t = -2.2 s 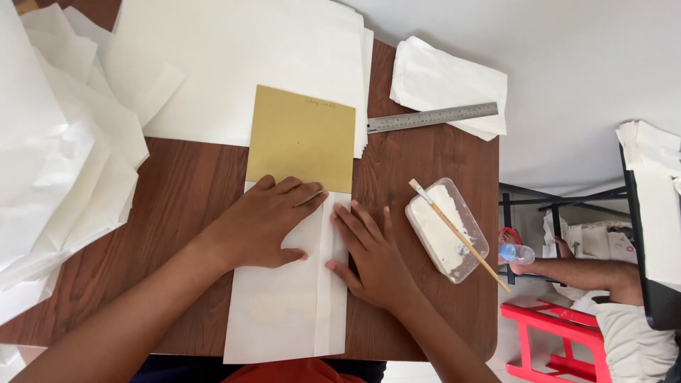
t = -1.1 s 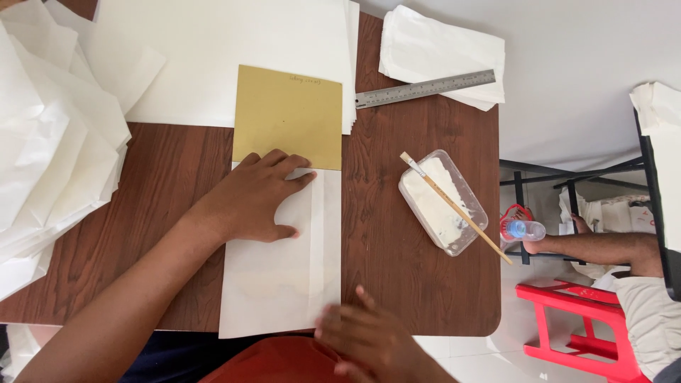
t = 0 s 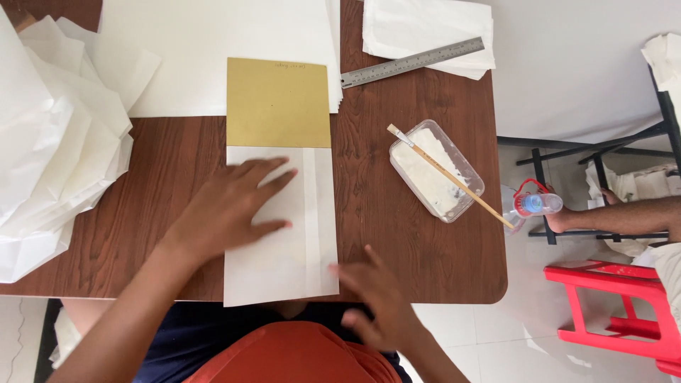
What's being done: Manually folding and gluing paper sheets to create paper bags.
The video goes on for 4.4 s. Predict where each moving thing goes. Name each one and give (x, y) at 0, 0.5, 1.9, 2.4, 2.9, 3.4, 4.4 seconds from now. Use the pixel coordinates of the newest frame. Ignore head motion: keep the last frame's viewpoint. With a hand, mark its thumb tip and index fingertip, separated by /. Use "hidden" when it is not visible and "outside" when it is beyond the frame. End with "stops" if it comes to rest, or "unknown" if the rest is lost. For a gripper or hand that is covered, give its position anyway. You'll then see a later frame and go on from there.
white paper bag: (281, 224) (282, 226) (276, 218) (276, 215) (271, 210) (275, 209) (277, 203)
yellow cardboard template: (278, 103) (278, 103) (279, 98) (275, 96) (275, 96) (275, 96) (277, 89)
left hand: (288, 224)/(293, 172) (272, 307)/(273, 266) (223, 282)/(261, 245) (245, 257)/(271, 213) (267, 224)/(258, 228) (268, 202)/(272, 210) (274, 181)/(271, 186)
right hand: (345, 315)/(332, 269) (380, 255)/(369, 243) (337, 250)/(327, 241) (311, 242)/(307, 238) (305, 233)/(305, 235) (291, 214)/(294, 217) (290, 201)/(292, 202)

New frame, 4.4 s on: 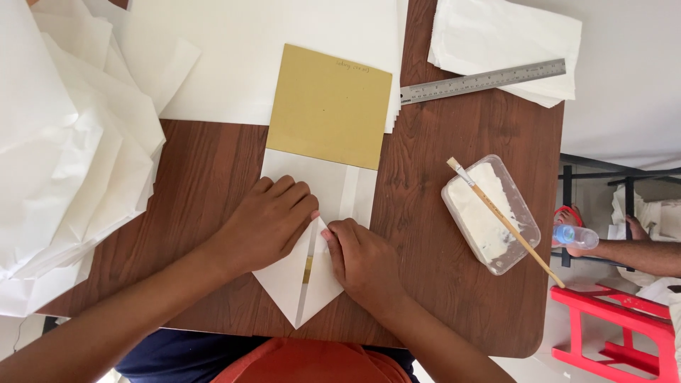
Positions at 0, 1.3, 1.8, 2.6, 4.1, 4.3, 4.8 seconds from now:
white paper bag: (314, 234) (312, 228) (313, 230) (341, 237) (342, 229) stops
wooden glue brush: (505, 222) (505, 222) (505, 222) (505, 222) (574, 267) stops
left hand: (313, 211)/(309, 215) (296, 232)/(316, 216) (295, 232)/(319, 214) (327, 253)/(344, 220) (322, 259)/(352, 212) stops
right hand: (328, 234)/(330, 234) (327, 226)/(339, 226) (291, 372)/(281, 310) (555, 272)/(517, 259) (619, 312)/(591, 296) (619, 313)/(588, 298) (625, 308)/(592, 293)

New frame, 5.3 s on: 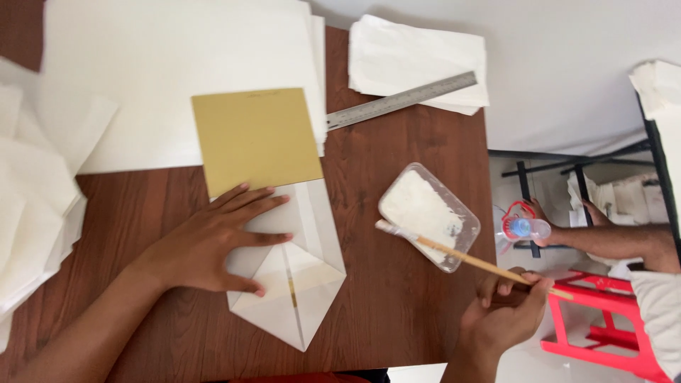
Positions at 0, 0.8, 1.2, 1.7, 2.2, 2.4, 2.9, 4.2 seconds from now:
wooden glue brush: (473, 261) (370, 293) (370, 291) (366, 298) (379, 292) (373, 289) (375, 293) (381, 305)
left hand: (266, 294)/(290, 240) (257, 304)/(288, 238) (256, 303)/(287, 238) (256, 303)/(287, 238) (255, 303)/(287, 238) (255, 304)/(288, 237) (256, 304)/(281, 228) (259, 304)/(284, 234)
right hand: (547, 280)/(524, 279) (441, 310)/(418, 303) (442, 308)/(418, 306) (435, 308)/(415, 307) (447, 310)/(426, 305) (439, 304)/(416, 298) (442, 317)/(418, 308) (446, 332)/(439, 312)

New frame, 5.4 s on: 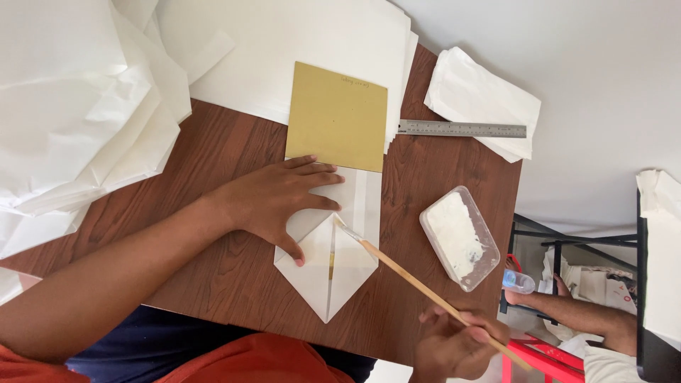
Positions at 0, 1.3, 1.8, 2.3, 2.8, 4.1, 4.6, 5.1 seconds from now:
wooden glue brush: (432, 294) (422, 292) (448, 309) (453, 310) (484, 318) (484, 258) (471, 251) (471, 251)
left hand: (301, 268)/(338, 207) (302, 266)/(338, 207) (303, 266)/(339, 208) (303, 267)/(339, 207) (304, 264)/(335, 207) (314, 248)/(303, 247) (304, 240)/(291, 240) (299, 236)/(295, 242)
right hand: (485, 336)/(468, 317) (470, 328)/(456, 315) (504, 344)/(484, 328) (512, 347)/(491, 331) (545, 357)/(518, 338) (528, 280)/(499, 286) (516, 286)/(474, 304) (370, 255)/(373, 248)

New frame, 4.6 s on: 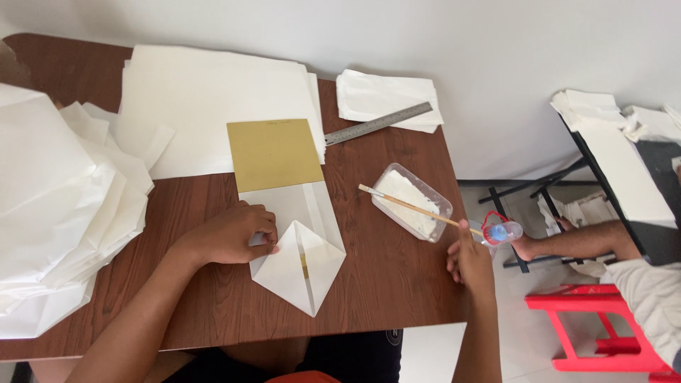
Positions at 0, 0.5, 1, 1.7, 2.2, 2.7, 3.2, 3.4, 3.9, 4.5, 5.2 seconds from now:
right hand: (465, 220)/(448, 253) (330, 240)/(332, 235) (314, 241)/(314, 235) (313, 244)/(317, 242) (317, 243)/(314, 240) (319, 243)/(316, 242) (314, 243)/(312, 241) (317, 243)/(312, 243) (295, 245)/(295, 236) (299, 236)/(299, 238) (306, 241)/(304, 231)

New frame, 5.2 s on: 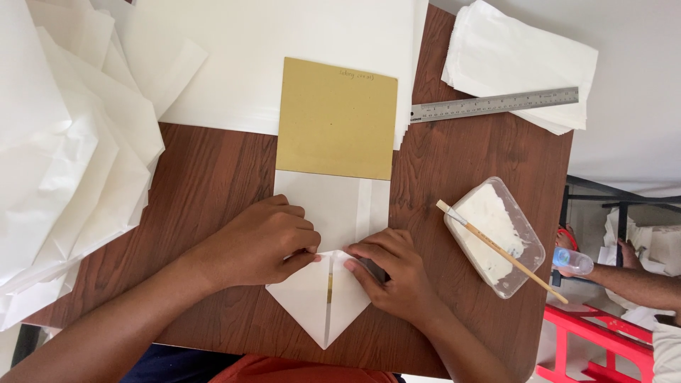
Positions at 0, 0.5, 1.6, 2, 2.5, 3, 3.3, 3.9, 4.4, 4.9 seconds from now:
left hand: (318, 255)/(297, 257) (315, 266)/(294, 265) (300, 261)/(288, 267) (294, 265)/(288, 269) (295, 265)/(289, 270) (299, 264)/(282, 271) (299, 263)/(288, 274) (316, 269)/(299, 273) (326, 264)/(305, 276) (320, 252)/(303, 262)
right hand: (346, 262)/(347, 250) (358, 266)/(360, 263) (365, 262)/(362, 263) (365, 263)/(360, 265) (365, 261)/(359, 262) (365, 270)/(354, 265) (350, 271)/(349, 277) (346, 276)/(347, 282) (350, 272)/(352, 276) (354, 258)/(349, 252)

